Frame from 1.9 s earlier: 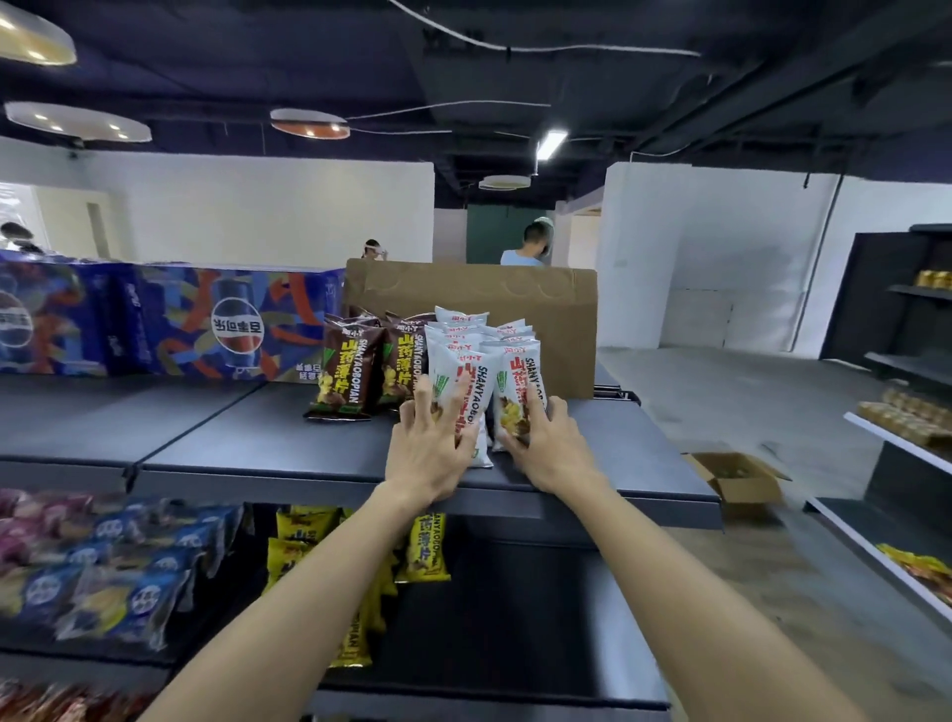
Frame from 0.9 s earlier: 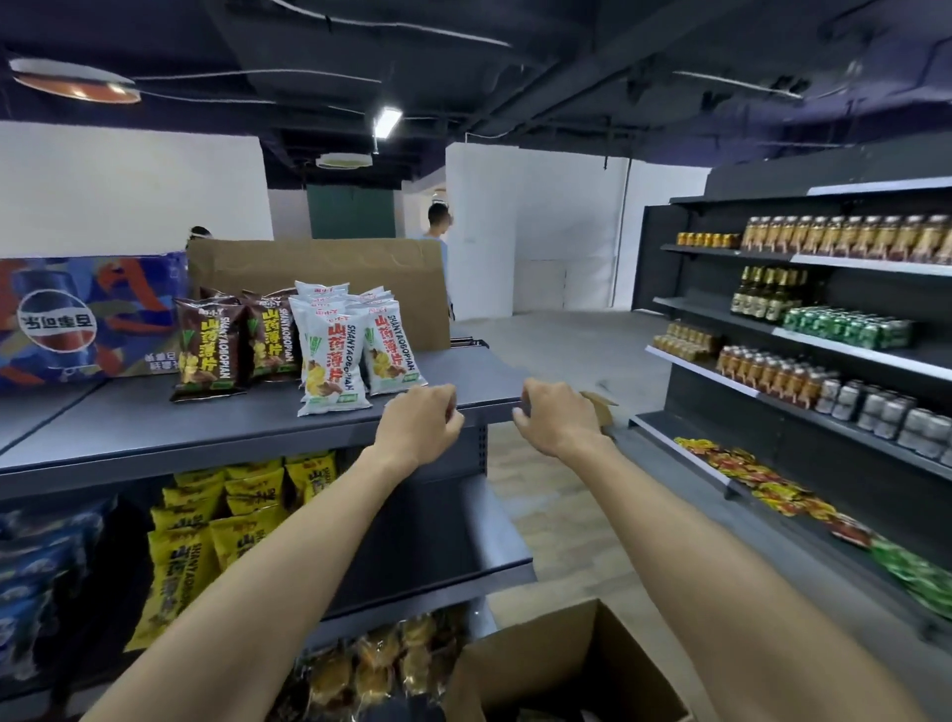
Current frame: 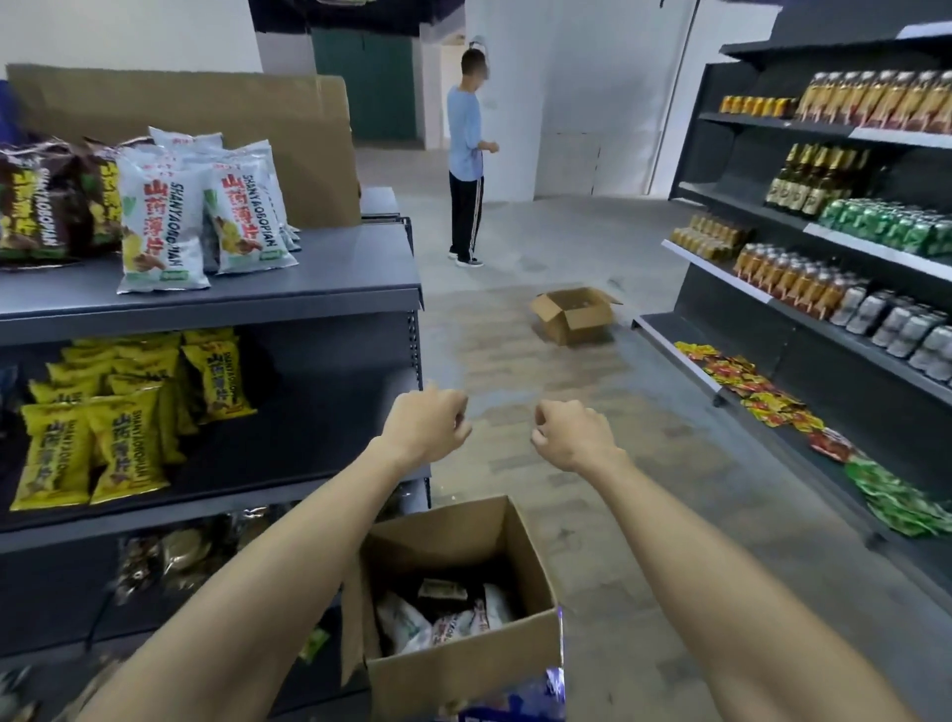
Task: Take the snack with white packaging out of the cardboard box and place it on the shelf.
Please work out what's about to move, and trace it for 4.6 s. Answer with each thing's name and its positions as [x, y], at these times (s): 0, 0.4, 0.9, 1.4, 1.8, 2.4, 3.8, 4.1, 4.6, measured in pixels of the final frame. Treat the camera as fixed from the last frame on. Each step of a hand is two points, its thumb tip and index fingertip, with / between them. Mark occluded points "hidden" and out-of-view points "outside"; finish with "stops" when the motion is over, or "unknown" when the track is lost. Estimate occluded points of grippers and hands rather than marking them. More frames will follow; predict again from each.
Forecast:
white snack bag: [446, 630] [446, 630] [446, 630] [446, 630] [446, 627] [449, 646] [462, 636] [424, 602] [432, 613]
white snack bag: [491, 610] [491, 610] [491, 610] [491, 610] [479, 615] [476, 626] [488, 572] [485, 573] [484, 587]
left hand: [461, 416]/[451, 421] [447, 490]/[441, 491] [429, 554]/[426, 558] [435, 590]/[430, 596] [441, 605]/[437, 607] [447, 655]/[439, 614] [449, 620]/[461, 600] [420, 606]/[430, 575] [453, 615]/[433, 581]
right hand: [535, 426]/[542, 422] [494, 515]/[501, 505] [492, 580]/[497, 571] [484, 624]/[505, 612] [484, 624]/[509, 589] [483, 633]/[491, 586] [486, 587]/[491, 550] [480, 587]/[491, 547] unknown

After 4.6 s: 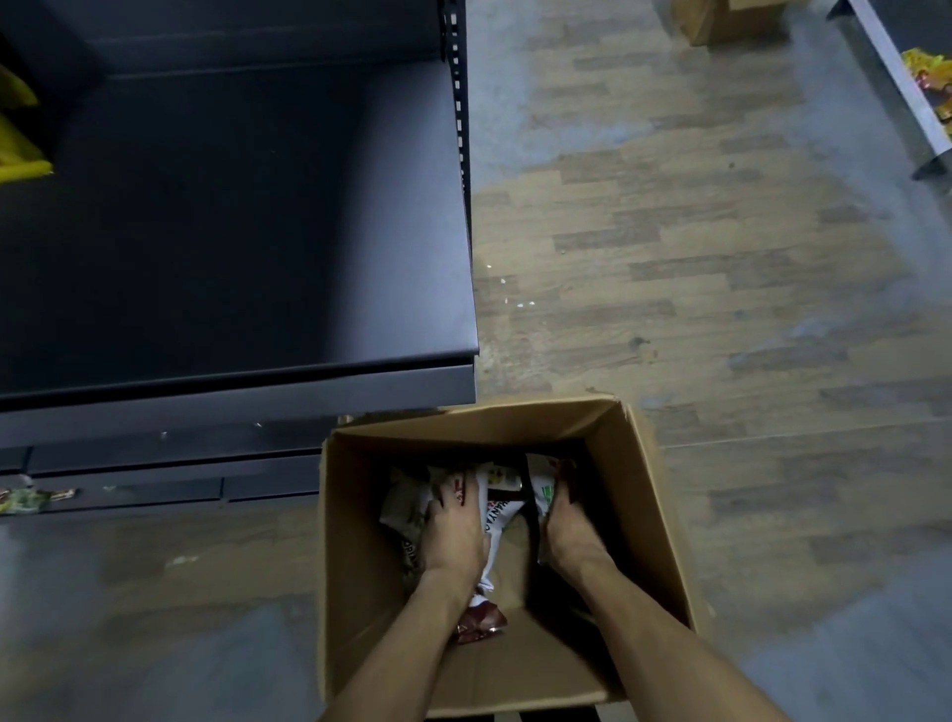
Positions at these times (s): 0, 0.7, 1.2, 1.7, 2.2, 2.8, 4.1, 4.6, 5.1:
white snack bag: [464, 506] [465, 504] [463, 527] [419, 635] hidden hidden hidden hidden hidden
white snack bag: [547, 503] [539, 507] [570, 519] [664, 600] hidden hidden hidden hidden hidden
left hand: [496, 530]/[469, 473] [469, 509]/[473, 466] [471, 537]/[463, 491] [420, 682]/[442, 562] unknown

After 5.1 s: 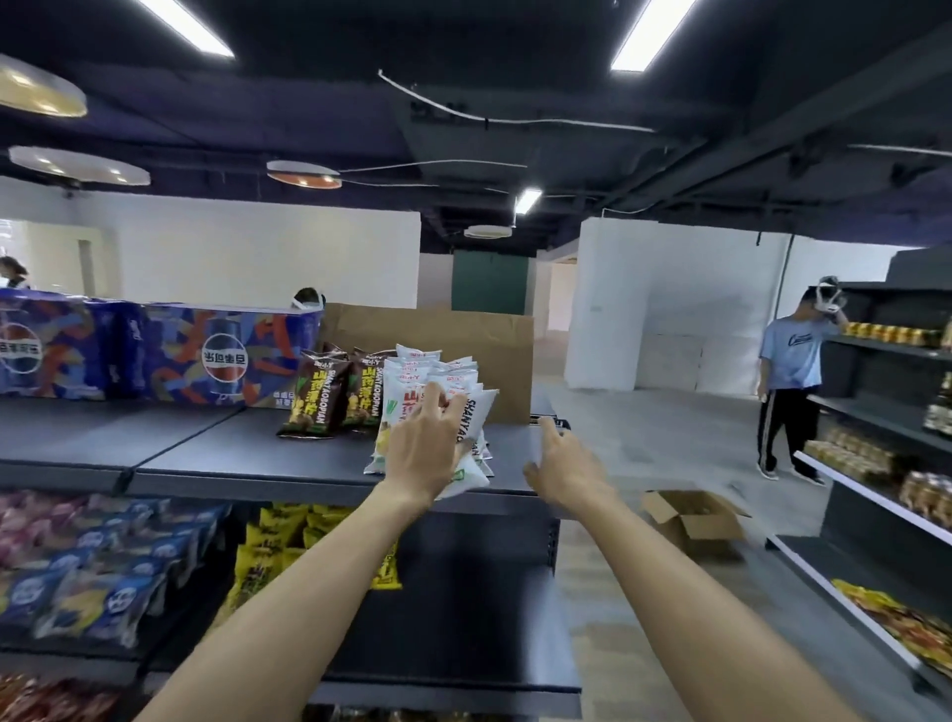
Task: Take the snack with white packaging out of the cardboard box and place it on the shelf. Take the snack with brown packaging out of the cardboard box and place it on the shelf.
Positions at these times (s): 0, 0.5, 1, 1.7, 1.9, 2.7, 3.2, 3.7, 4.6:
white snack bag: [458, 436] [549, 404] [526, 395] [503, 393] [501, 394] [501, 397] [501, 397] [501, 397] hidden
left hand: [468, 447]/[454, 411] [547, 433]/[547, 391] [520, 424]/[524, 386] [507, 399]/[501, 373] [521, 396]/[504, 365] [548, 429]/[517, 427] [551, 456]/[545, 461] [543, 694]/[536, 676] outside
right hand: [536, 462]/[541, 431] [584, 442]/[584, 416] [576, 443]/[574, 428] [560, 426]/[561, 419] [559, 425]/[562, 420] [580, 448]/[578, 436] [577, 464]/[581, 443] [601, 658]/[607, 642] outside

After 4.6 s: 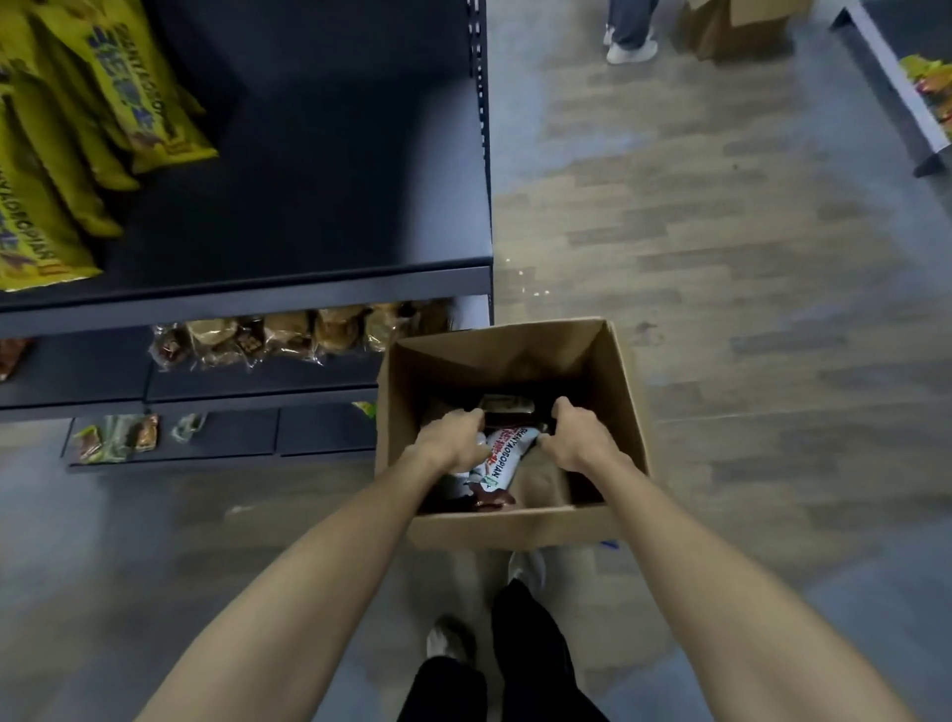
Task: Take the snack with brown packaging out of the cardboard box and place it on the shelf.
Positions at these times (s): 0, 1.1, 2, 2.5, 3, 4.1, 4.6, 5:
brown snack bag: [491, 499] [485, 483] [481, 433] [490, 428] [509, 420] [513, 419] [506, 412] [474, 386]
brown snack bag: [507, 405] [503, 405] [535, 442] [532, 430] [540, 430] [552, 423] [557, 402] [564, 366]
left hand: [486, 442]/[478, 426] [476, 505]/[487, 490] [470, 402]/[478, 399] [480, 439]/[462, 409] [515, 440]/[499, 415] [526, 439]/[510, 413] [519, 428]/[509, 395] [493, 390]/[479, 338]
right hand: [539, 434]/[556, 413] [530, 405]/[521, 395] [570, 433]/[565, 423] [525, 437]/[537, 405] [531, 460]/[551, 417] [548, 437]/[564, 421] [553, 420]/[573, 382] [554, 387]/[580, 342]

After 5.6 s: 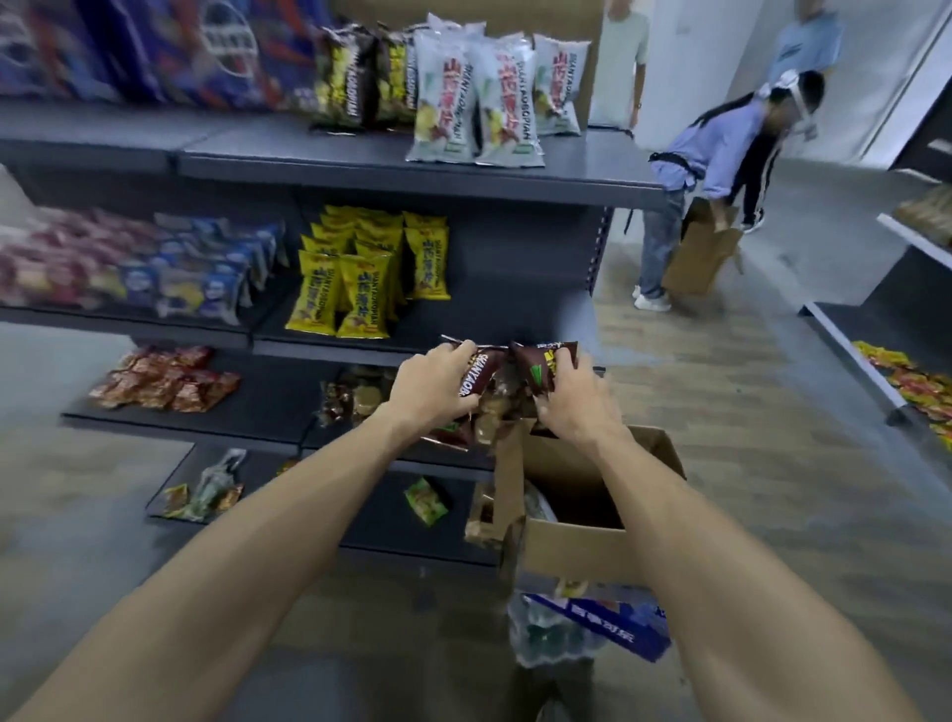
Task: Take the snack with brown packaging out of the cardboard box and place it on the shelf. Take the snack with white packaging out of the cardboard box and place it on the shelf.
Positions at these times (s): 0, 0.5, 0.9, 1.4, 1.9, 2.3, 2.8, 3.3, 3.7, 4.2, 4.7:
brown snack bag: [466, 387] [268, 140] [300, 99] [335, 74] [347, 92] [336, 92] [341, 92] [341, 90] [341, 90] [341, 90] hidden
brown snack bag: [543, 375] [393, 131] [387, 79] [391, 72] [400, 101] [399, 74] [399, 95] [399, 94] [399, 94] [399, 94] hidden
left hand: [481, 394]/[469, 355] [284, 146]/[242, 97] [310, 100]/[280, 52] [338, 69]/[317, 22] [358, 91]/[325, 38] [337, 112]/[314, 60] [344, 114]/[325, 64] [322, 138]/[315, 124] [393, 139]/[385, 132] [608, 262]/[605, 250] [593, 385]/[586, 382]
right hand: [537, 396]/[557, 362] [374, 149]/[403, 93] [372, 89]/[395, 49] [382, 85]/[392, 42] [376, 108]/[397, 61] [392, 104]/[394, 43] [377, 129]/[390, 75] [374, 117]/[374, 103] [453, 149]/[457, 120] [674, 282]/[686, 254] [674, 391]/[694, 372]

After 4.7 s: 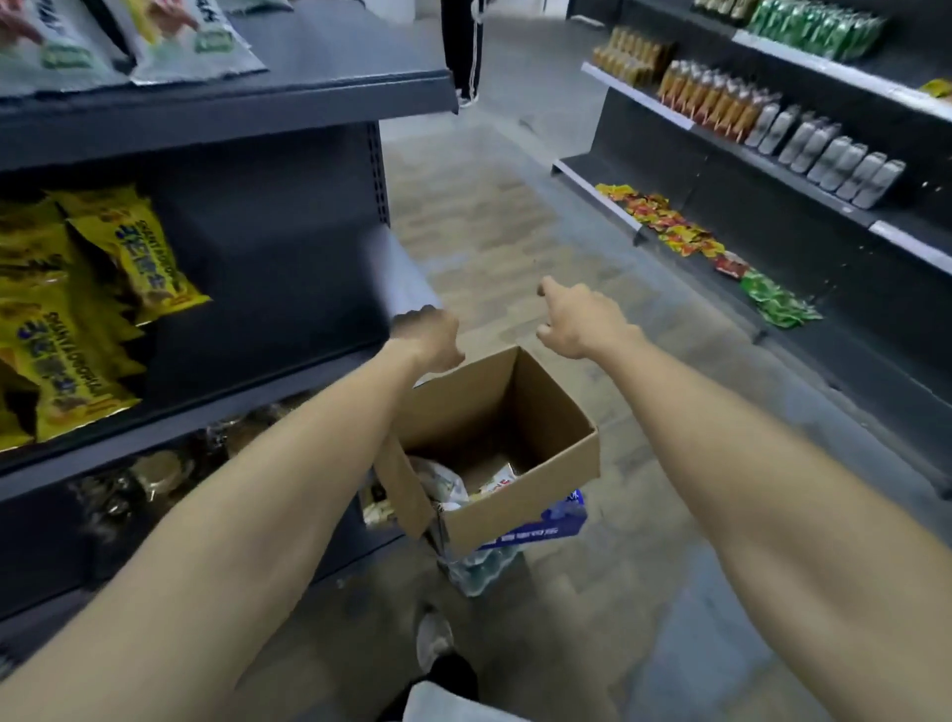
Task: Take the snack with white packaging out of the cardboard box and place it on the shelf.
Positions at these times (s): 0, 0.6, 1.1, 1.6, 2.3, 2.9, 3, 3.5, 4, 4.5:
white snack bag: [437, 481] [437, 481] [437, 481] [437, 481] [451, 454] [452, 457] [452, 459] [460, 473] [465, 478] [469, 477]
white snack bag: [498, 479] [498, 479] [498, 479] [496, 490] [498, 452] [499, 446] [499, 442] [500, 439] [501, 444] [506, 433]
left hand: [450, 350]/[441, 350] [451, 421]/[440, 417] [469, 474]/[451, 476] [458, 487]/[430, 484] [456, 449]/[433, 441] [463, 429]/[420, 450] [459, 433]/[418, 454] [475, 459]/[452, 448] [487, 466]/[452, 451] [483, 464]/[465, 444]
right hand: [539, 325]/[547, 294] [499, 383]/[503, 365] [504, 450]/[508, 440] [474, 502]/[486, 487] [498, 456]/[495, 443] [500, 455]/[503, 441] [502, 452]/[501, 439] [504, 457]/[503, 432] [503, 462]/[504, 443] [509, 446]/[500, 426]

